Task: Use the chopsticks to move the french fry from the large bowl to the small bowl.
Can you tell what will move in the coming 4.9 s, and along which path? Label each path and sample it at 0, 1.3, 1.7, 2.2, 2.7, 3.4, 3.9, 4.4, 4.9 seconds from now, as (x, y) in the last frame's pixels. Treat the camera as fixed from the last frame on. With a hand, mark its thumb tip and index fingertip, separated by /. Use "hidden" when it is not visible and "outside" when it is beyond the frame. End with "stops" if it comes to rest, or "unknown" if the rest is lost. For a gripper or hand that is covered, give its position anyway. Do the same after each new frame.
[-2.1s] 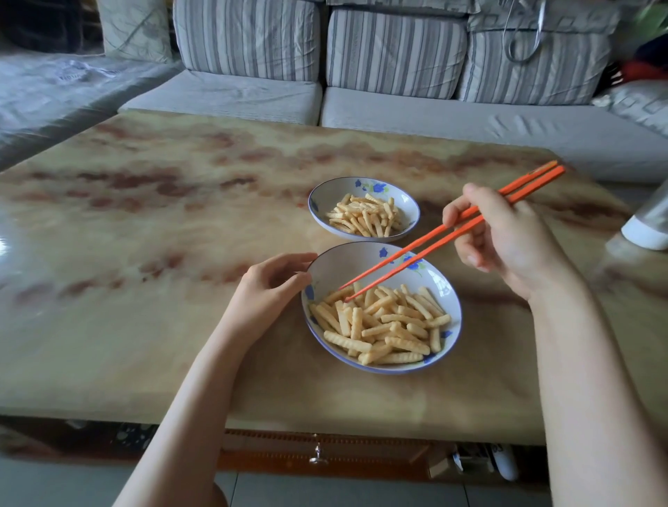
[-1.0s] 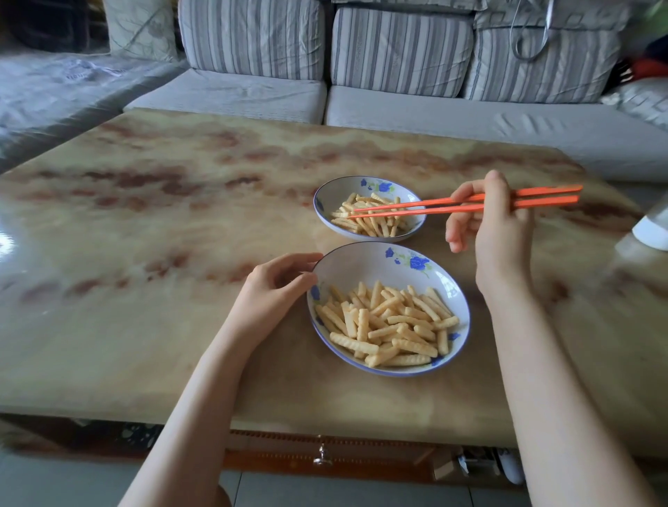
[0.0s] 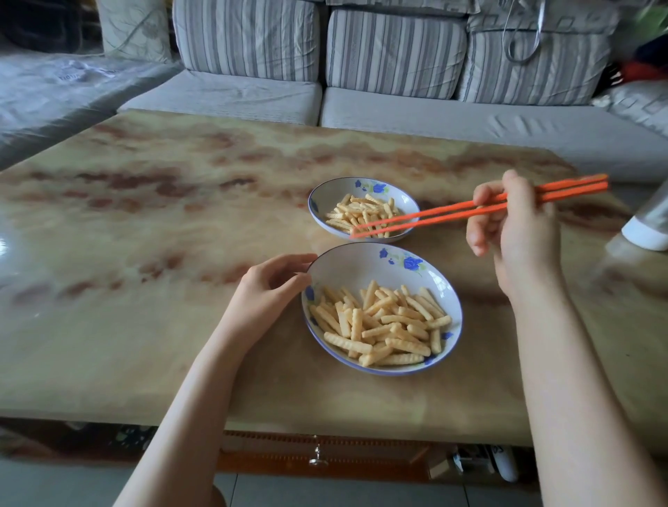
pair of orange chopsticks: (480, 206) (490, 224) (472, 227) (461, 229) (474, 196) (463, 184) (499, 206) (481, 218) (458, 227)
french fry: hidden (350, 296) (350, 296) (349, 282) (370, 219) hidden hidden hidden hidden
french fry: hidden hidden hidden hidden (372, 288) (372, 288) (372, 288) (362, 289) (354, 289)
right hand: (505, 176)/(479, 203) (506, 175)/(486, 219) (484, 185)/(464, 225) (478, 186)/(456, 223) (497, 169)/(468, 194) (486, 161)/(455, 182) (513, 164)/(489, 203) (492, 174)/(471, 214) (470, 186)/(453, 224)

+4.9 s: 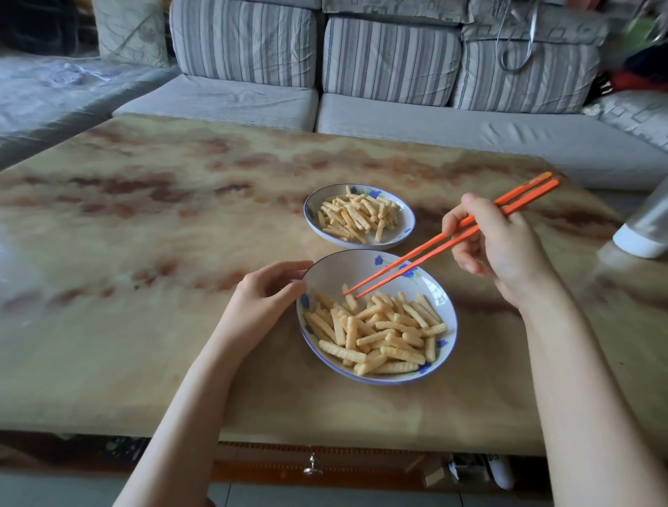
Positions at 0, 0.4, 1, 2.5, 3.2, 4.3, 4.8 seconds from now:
pair of orange chopsticks: (453, 236) (481, 217) (477, 221) (451, 224) (476, 235) (470, 227) (473, 225)
french fry: (350, 297) (360, 225) hidden hidden hidden hidden hidden
french fry: hidden hidden hidden (364, 286) (364, 287) (373, 219) hidden
right hand: (465, 196)/(448, 233) (507, 193)/(482, 214) (504, 193)/(477, 216) (473, 204)/(443, 222) (494, 197)/(472, 229) (493, 210)/(463, 224) (496, 187)/(473, 220)

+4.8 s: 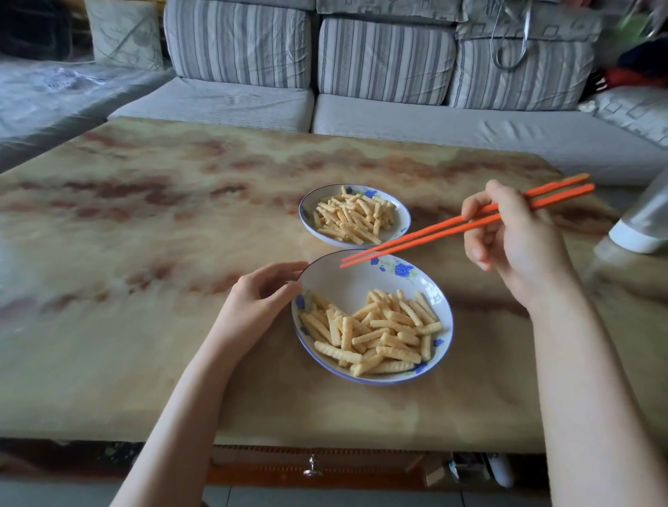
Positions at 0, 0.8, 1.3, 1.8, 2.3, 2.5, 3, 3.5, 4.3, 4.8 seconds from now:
pair of orange chopsticks: (467, 223) (469, 232) (473, 226) (491, 226) (459, 240) (462, 230) (465, 222) (458, 226) (467, 219) (469, 220)
french fry: hidden (352, 293) (369, 230) hidden hidden hidden hidden hidden hidden hidden
french fry: hidden hidden (364, 299) (364, 299) (361, 300) (350, 275) (365, 230) hidden hidden hidden
french fry: hidden hidden hidden hidden hidden hidden (330, 298) (330, 298) (343, 245) (359, 228)
right hand: (489, 185)/(466, 218) (483, 189)/(468, 224) (498, 206)/(469, 224) (511, 183)/(490, 219) (473, 198)/(457, 233) (487, 191)/(467, 221) (488, 201)/(459, 219) (477, 185)/(456, 222) (490, 189)/(467, 214) (492, 196)/(460, 218)

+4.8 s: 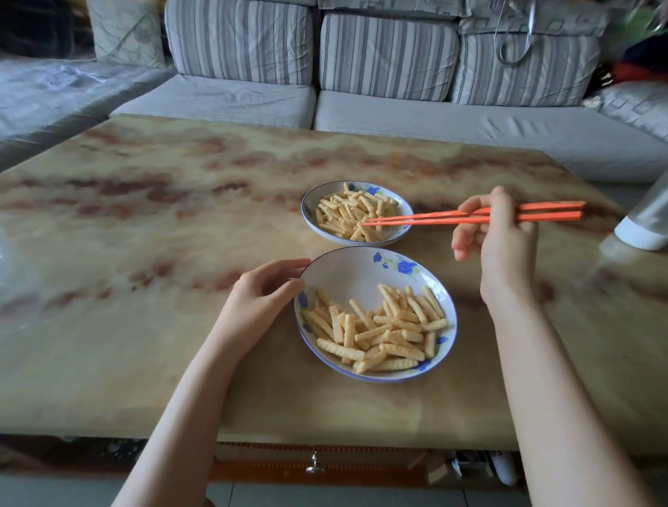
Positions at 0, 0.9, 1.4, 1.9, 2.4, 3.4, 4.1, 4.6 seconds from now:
pair of orange chopsticks: (474, 216) (431, 238) (498, 211) (491, 212) (471, 234) (498, 214) (500, 232) (488, 218)
french fry: (324, 298) (326, 296) (372, 214) (379, 213) hidden hidden hidden hidden
french fry: hidden hidden (367, 279) (367, 279) (365, 280) (369, 238) hidden hidden
french fry: hidden hidden hidden hidden hidden (387, 298) (387, 299) (367, 233)
right hand: (496, 192)/(464, 214) (445, 195)/(427, 234) (524, 190)/(496, 208) (514, 189)/(481, 212) (485, 195)/(463, 231) (520, 185)/(490, 213) (511, 190)/(491, 227) (514, 196)/(488, 214)

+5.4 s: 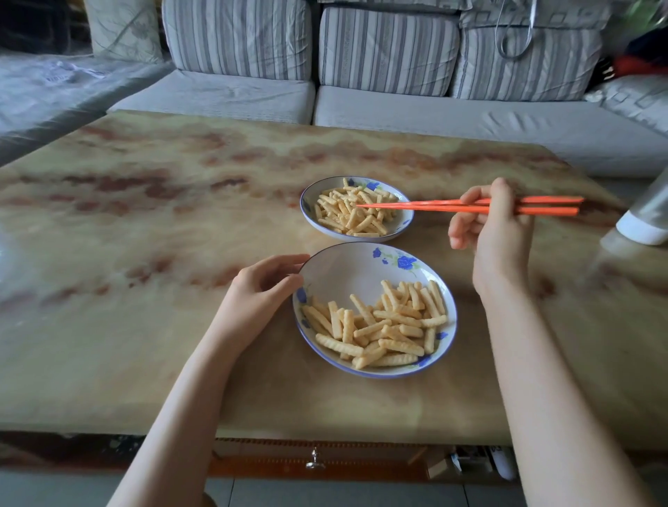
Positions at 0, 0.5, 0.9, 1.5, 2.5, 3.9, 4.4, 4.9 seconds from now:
pair of orange chopsticks: (470, 206) (519, 220) (509, 234) (493, 214) (522, 213) (487, 212) (500, 223) (490, 236)
french fry: (389, 293) (389, 293) (386, 292) (376, 219) hidden hidden hidden hidden
french fry: hidden hidden hidden (410, 290) (410, 290) (378, 214) hidden hidden
right hand: (494, 185)/(464, 205) (536, 177)/(518, 214) (526, 189)/(514, 222) (522, 195)/(494, 210) (537, 173)/(511, 210) (514, 194)/(483, 209) (523, 186)/(500, 218) (510, 194)/(488, 229)

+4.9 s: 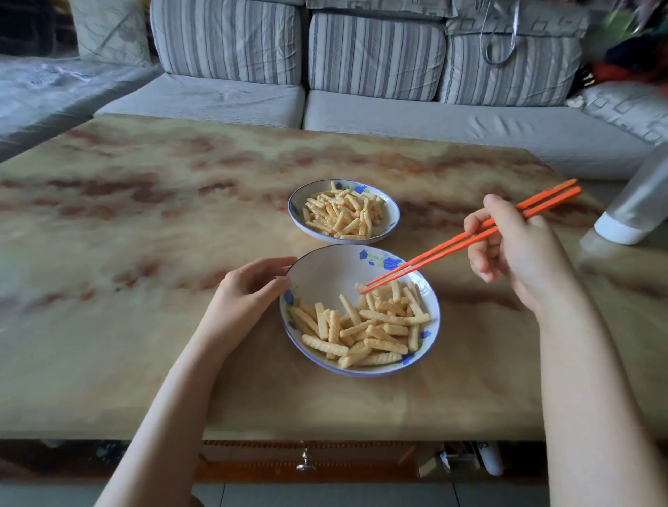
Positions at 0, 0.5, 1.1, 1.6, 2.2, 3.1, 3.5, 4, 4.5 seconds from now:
pair of orange chopsticks: (471, 237) (479, 219) (455, 210) (501, 222) (489, 225) (479, 210) (501, 224) (494, 211) (440, 207)
french fry: (365, 294) (357, 246) (352, 212) hidden hidden hidden hidden hidden hidden
french fry: hidden (382, 282) (382, 282) (382, 282) (379, 260) hidden hidden hidden hidden
french fry: hidden hidden (392, 287) (392, 287) (392, 287) (392, 287) (388, 287) (371, 233) (345, 215)
right hand: (489, 196)/(468, 231) (506, 190)/(489, 210) (481, 191)/(451, 208) (517, 187)/(494, 217) (509, 191)/(490, 216) (503, 183)/(476, 206) (511, 184)/(494, 221) (518, 184)/(496, 204) (464, 185)/(431, 205)

